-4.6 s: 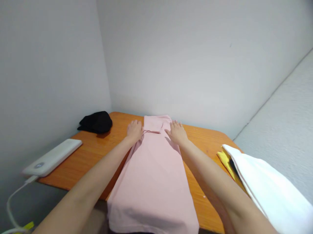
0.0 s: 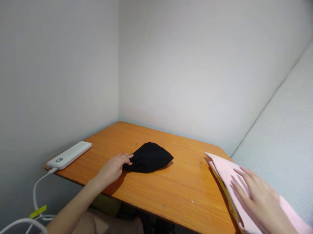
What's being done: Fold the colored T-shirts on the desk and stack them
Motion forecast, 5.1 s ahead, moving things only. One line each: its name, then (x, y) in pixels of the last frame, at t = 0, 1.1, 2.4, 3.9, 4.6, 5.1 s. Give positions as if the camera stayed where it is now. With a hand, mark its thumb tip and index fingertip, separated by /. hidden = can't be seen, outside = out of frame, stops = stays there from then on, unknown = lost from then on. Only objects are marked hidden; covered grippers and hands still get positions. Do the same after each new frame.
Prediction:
black T-shirt with white logo: (148, 158) (148, 168) (163, 176) (152, 176) (151, 176) (135, 175)
left hand: (119, 166)/(133, 166) (140, 171)/(140, 169) (128, 97)/(120, 96) (197, 223)/(192, 225) (174, 198)/(181, 192) (97, 181)/(100, 178)
right hand: (234, 184)/(231, 175) (159, 178)/(160, 184) (220, 112)/(225, 113) (190, 147)/(193, 148) (187, 137)/(188, 139) (139, 123)/(140, 123)

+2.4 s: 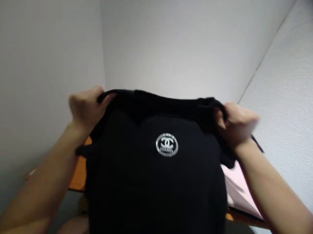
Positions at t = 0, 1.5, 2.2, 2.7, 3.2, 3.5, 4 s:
black T-shirt with white logo: (157, 169) (147, 173) (147, 173) (133, 174) (137, 174) (138, 176) (135, 177)
left hand: (118, 96)/(109, 96) (189, 205)/(185, 208) (168, 187)/(174, 181) (91, 184)/(93, 181) (101, 189)/(99, 196) (118, 180)/(114, 173) (109, 200)/(107, 194)
right hand: (203, 107)/(207, 108) (180, 141)/(183, 141) (177, 132)/(178, 134) (130, 122)/(131, 122) (133, 139)/(136, 135) (133, 146)/(138, 140) (133, 146)/(138, 140)

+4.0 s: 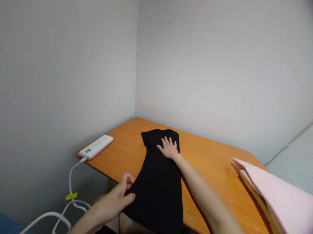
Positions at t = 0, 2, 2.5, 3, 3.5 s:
black T-shirt with white logo: (159, 179) (159, 176) (159, 175) (158, 202) (163, 172)
left hand: (136, 198)/(134, 190) (153, 141)/(152, 137) (134, 198)/(134, 197) unknown

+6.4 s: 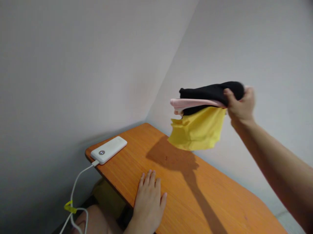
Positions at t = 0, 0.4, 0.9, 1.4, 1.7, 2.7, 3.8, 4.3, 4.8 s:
pink T-shirt: (196, 103) (151, 128) stops
black T-shirt with white logo: (210, 92) (147, 123) stops
yellow T-shirt: (198, 129) (166, 140) (164, 138) (162, 135) (183, 131) outside outside hidden outside
white T-shirt: (179, 112) (155, 132) stops
plain black T-shirt: (193, 110) (153, 137) stops
left hand: (165, 192)/(160, 180) (165, 193)/(160, 180) (167, 194)/(160, 179) (166, 194)/(159, 181) (163, 193)/(160, 180) (177, 192)/(173, 179) (213, 232)/(218, 230) unknown
right hand: (226, 91)/(232, 91) (181, 134)/(183, 135) unknown

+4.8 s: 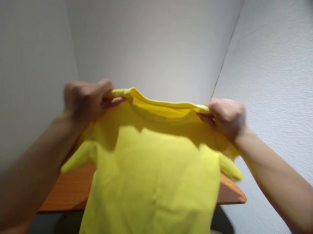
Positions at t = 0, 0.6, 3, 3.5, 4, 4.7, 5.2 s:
yellow T-shirt: (154, 169) (151, 176) (144, 175) (142, 177) (143, 177) (138, 169) (136, 170)
left hand: (121, 89)/(114, 90) (135, 151)/(135, 147) unknown
right hand: (190, 104)/(194, 102) (169, 155)/(172, 150) (155, 122)/(157, 122) (128, 131)/(130, 130) (131, 144)/(134, 139) (133, 144)/(135, 138) (130, 144)/(136, 138)

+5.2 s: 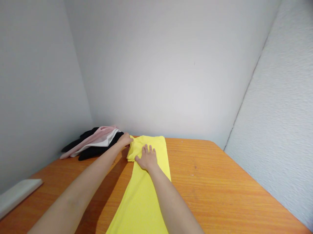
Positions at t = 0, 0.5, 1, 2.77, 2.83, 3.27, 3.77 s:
yellow T-shirt: (144, 189) (150, 191) (150, 191) (148, 224) outside (150, 181) (175, 186)
left hand: (134, 140)/(132, 140) (150, 154)/(150, 148) (148, 157)/(150, 145) outside unknown
right hand: (136, 156)/(144, 146) (129, 181)/(135, 171) (135, 145)/(138, 141) unknown

